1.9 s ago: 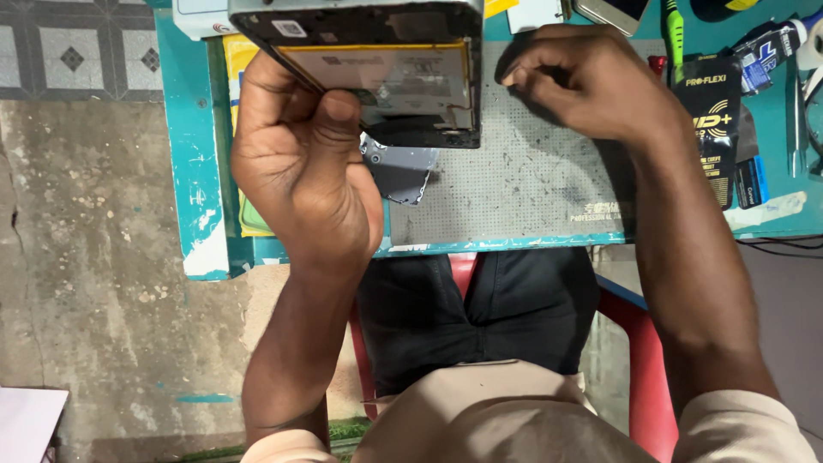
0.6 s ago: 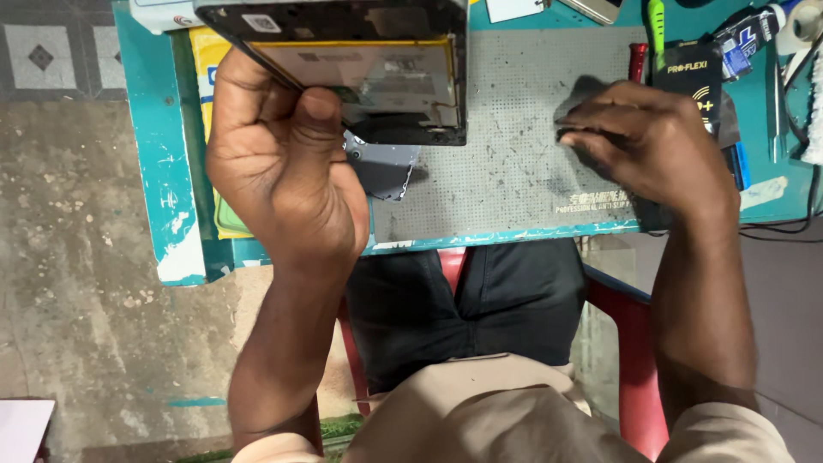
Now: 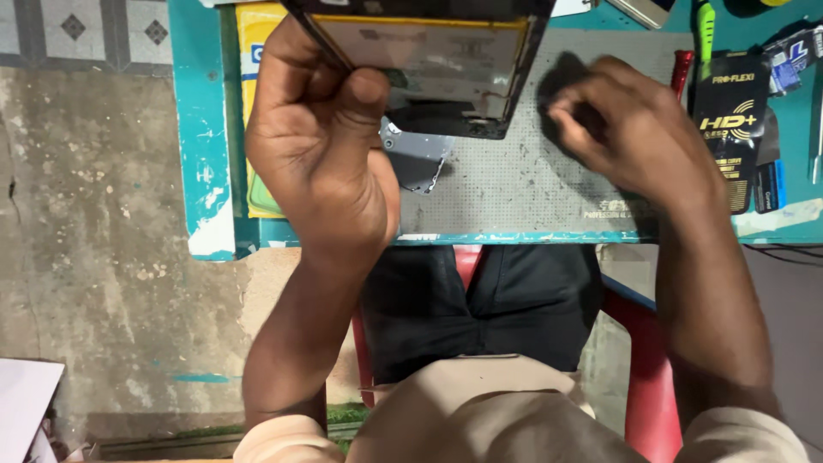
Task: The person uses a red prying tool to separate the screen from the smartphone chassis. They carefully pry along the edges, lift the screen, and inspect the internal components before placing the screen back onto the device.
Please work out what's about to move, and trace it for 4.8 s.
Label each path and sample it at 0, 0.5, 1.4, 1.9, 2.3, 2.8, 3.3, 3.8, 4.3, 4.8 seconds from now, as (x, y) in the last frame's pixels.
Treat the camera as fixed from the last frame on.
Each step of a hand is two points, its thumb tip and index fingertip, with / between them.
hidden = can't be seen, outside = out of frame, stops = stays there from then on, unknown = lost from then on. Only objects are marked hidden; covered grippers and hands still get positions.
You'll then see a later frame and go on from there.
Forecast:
smartphone with back cover removed: (418, 54) (428, 52) (433, 53) (443, 58) (449, 58) (441, 58) (444, 58) (442, 59) stops
left hand: (373, 78)/(347, 42) (365, 82)/(339, 37) (361, 84)/(341, 48) (379, 88)/(351, 45) (373, 90)/(349, 46) (366, 89)/(343, 41) (366, 94)/(339, 43) (363, 92)/(339, 41) stops
right hand: (561, 124)/(570, 105) (532, 94)/(536, 82) (506, 155)/(513, 142) (499, 152)/(516, 146) (515, 110)/(529, 74) (524, 97)/(531, 76) (515, 134)/(519, 128) (500, 137)/(529, 119) (532, 85)/(541, 76) (516, 130)/(514, 110)

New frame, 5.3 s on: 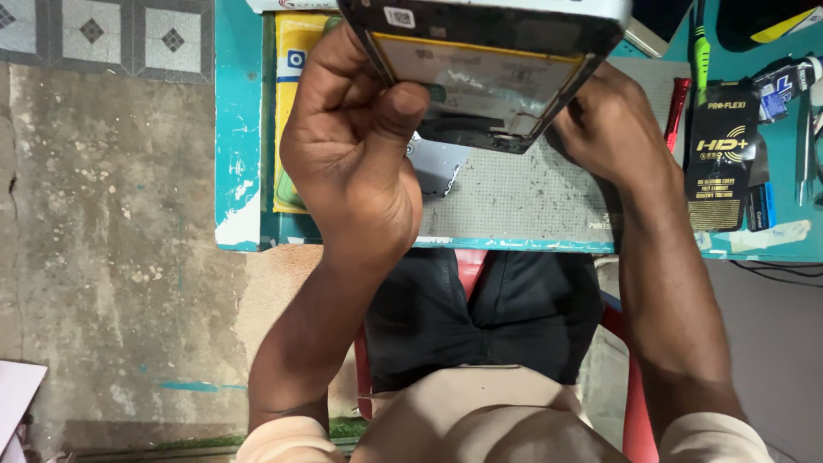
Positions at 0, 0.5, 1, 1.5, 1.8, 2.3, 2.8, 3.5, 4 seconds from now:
smartphone with back cover removed: (478, 72) (475, 71) (478, 69) (487, 67) (486, 67) (477, 72) (461, 75) (451, 71) (458, 74)
left hand: (412, 96)/(392, 54) (407, 95)/(383, 51) (401, 93)/(381, 50) (410, 94)/(388, 65) (405, 94)/(384, 60) (401, 95)/(377, 49) (401, 94)/(373, 53) (395, 93)/(371, 53) (390, 93)/(369, 51)
right hand: (553, 102)/(557, 88) (556, 84)/(557, 76) (528, 134)/(525, 119) (487, 128)/(479, 97) (475, 123)/(473, 98) (496, 133)/(485, 116) (471, 143)/(480, 123) (533, 103)/(549, 87) (531, 125)/(530, 113)

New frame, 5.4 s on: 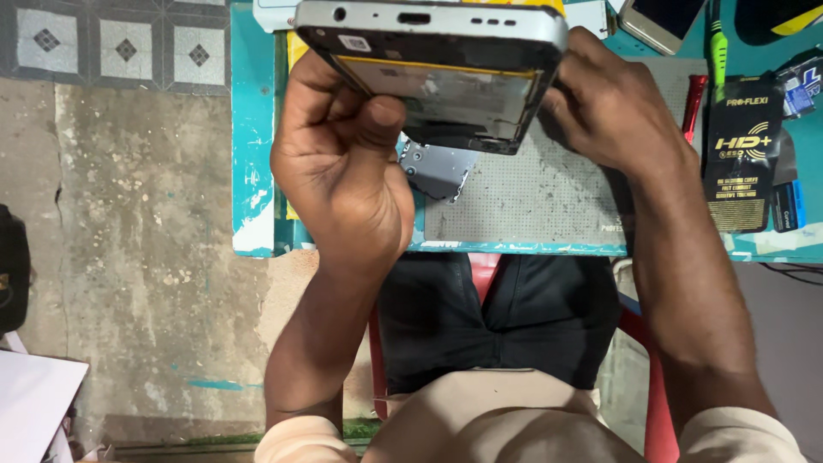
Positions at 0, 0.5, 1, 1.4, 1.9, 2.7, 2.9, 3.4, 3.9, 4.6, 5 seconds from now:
smartphone with back cover removed: (437, 82) (426, 82) (519, 90) (562, 114) (634, 159) (620, 193) (586, 172) (534, 98) (539, 105) stops
left hand: (392, 104)/(368, 75) (386, 102)/(370, 71) (473, 107)/(459, 65) (528, 159)/(514, 108) (569, 176)/(594, 149) (567, 215)/(585, 207) (575, 201)/(581, 172) (577, 140)/(541, 96) (582, 147)/(551, 109) (576, 152)/(548, 111) (577, 152)/(547, 114)
right hand: (536, 96)/(545, 81) (535, 103)/(541, 92) (569, 157)/(579, 99) (570, 172)/(585, 134) (655, 165)/(719, 117) (649, 124)/(652, 119) (585, 121)/(587, 64) (612, 193)/(601, 176) (600, 187)/(593, 185) (592, 188)/(589, 187) (594, 174)/(593, 180)

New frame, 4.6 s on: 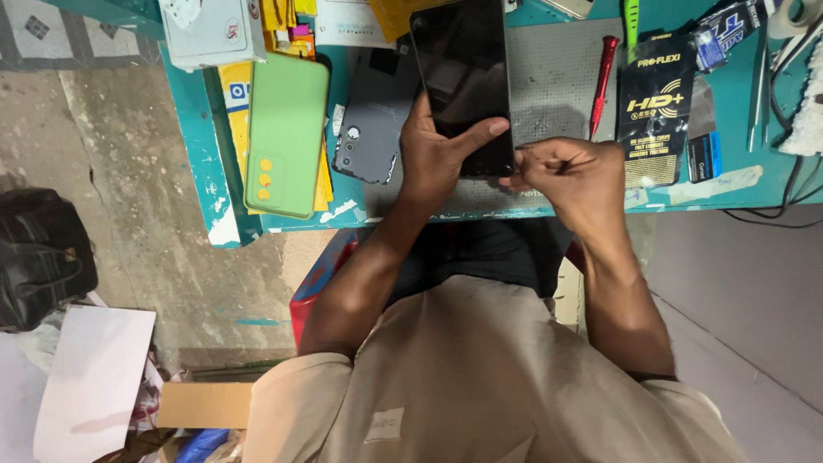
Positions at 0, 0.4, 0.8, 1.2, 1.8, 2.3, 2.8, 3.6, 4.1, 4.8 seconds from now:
smartphone with back cover removed: (465, 85) (465, 85) (466, 87) (472, 95) (478, 101) (484, 106) (493, 112) (496, 119) (502, 125) (522, 149)
left hand: (499, 124)/(475, 84) (499, 124)/(474, 86) (502, 127)/(476, 87) (506, 131)/(483, 86) (515, 140)/(489, 83) (518, 142)/(488, 82) (520, 144)/(493, 94) (506, 165)/(490, 106) (485, 163)/(472, 117) (457, 153)/(464, 148)
right hand: (520, 154)/(518, 152) (517, 143)/(516, 149) (519, 128)/(521, 122) (520, 113)/(520, 107) (527, 98)/(533, 69) (543, 65)/(546, 38) (553, 47)/(555, 24) (579, 77)/(560, 56) (566, 97)/(559, 72) (566, 137)/(563, 129)

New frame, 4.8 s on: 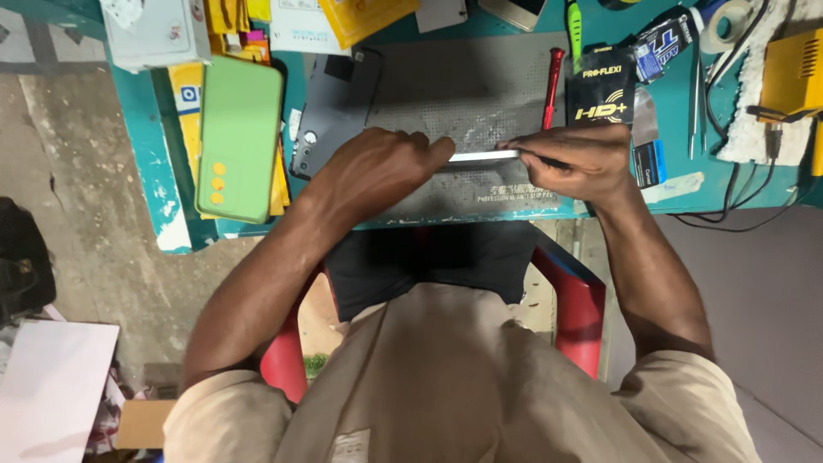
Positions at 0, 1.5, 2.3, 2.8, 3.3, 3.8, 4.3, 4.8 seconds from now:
smartphone with back cover removed: (478, 156) (484, 167) (477, 168) (449, 167) (441, 163) (436, 164) (424, 163) (416, 169)
left hand: (417, 159)/(422, 154) (437, 175)/(433, 169) (443, 164)/(448, 154) (428, 182)/(423, 162) (429, 177)/(425, 160) (430, 179)/(424, 162) (422, 169)/(426, 160) (433, 173)/(425, 158)
right hand: (520, 144)/(517, 136) (543, 176)/(537, 172) (514, 168)/(507, 160) (505, 168)/(496, 166) (474, 167)/(497, 160) (455, 170)/(497, 169) (430, 168)/(473, 167) (417, 181)/(446, 169)

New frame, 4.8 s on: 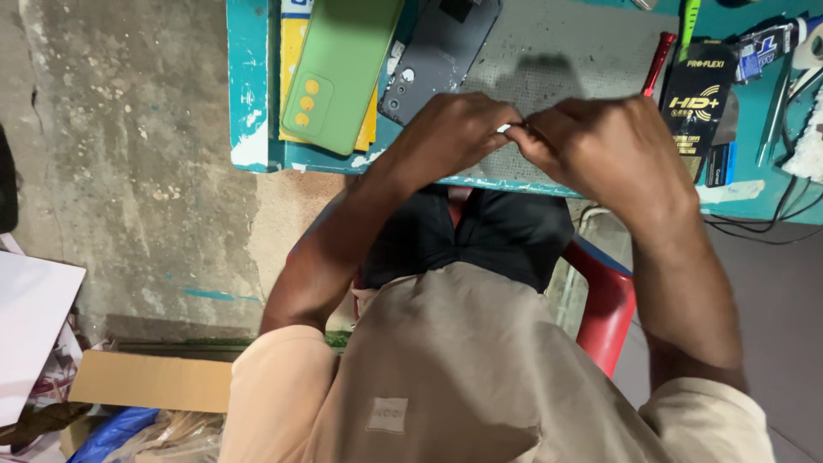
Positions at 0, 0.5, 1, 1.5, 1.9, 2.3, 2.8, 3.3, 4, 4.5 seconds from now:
smartphone with back cover removed: (507, 129) (531, 141) (547, 125) (553, 120) (532, 118) (538, 110) (552, 94) (551, 91) (552, 98) (571, 87)
left hand: (515, 138)/(513, 121) (495, 142)/(514, 119) (507, 189)/(477, 78) (502, 168)/(490, 83) (524, 159)/(501, 71) (520, 102)/(510, 67) (550, 85)/(533, 50) (549, 64)/(537, 25) (554, 81)/(539, 43) (577, 82)/(559, 47)
right hand: (516, 138)/(546, 131) (552, 157)/(554, 151) (564, 141)/(559, 144) (560, 139)/(563, 136) (561, 156)/(573, 137) (543, 143)/(577, 109) (592, 105)/(600, 86) (593, 116)/(605, 89) (585, 117)/(599, 106) (607, 98)/(631, 74)

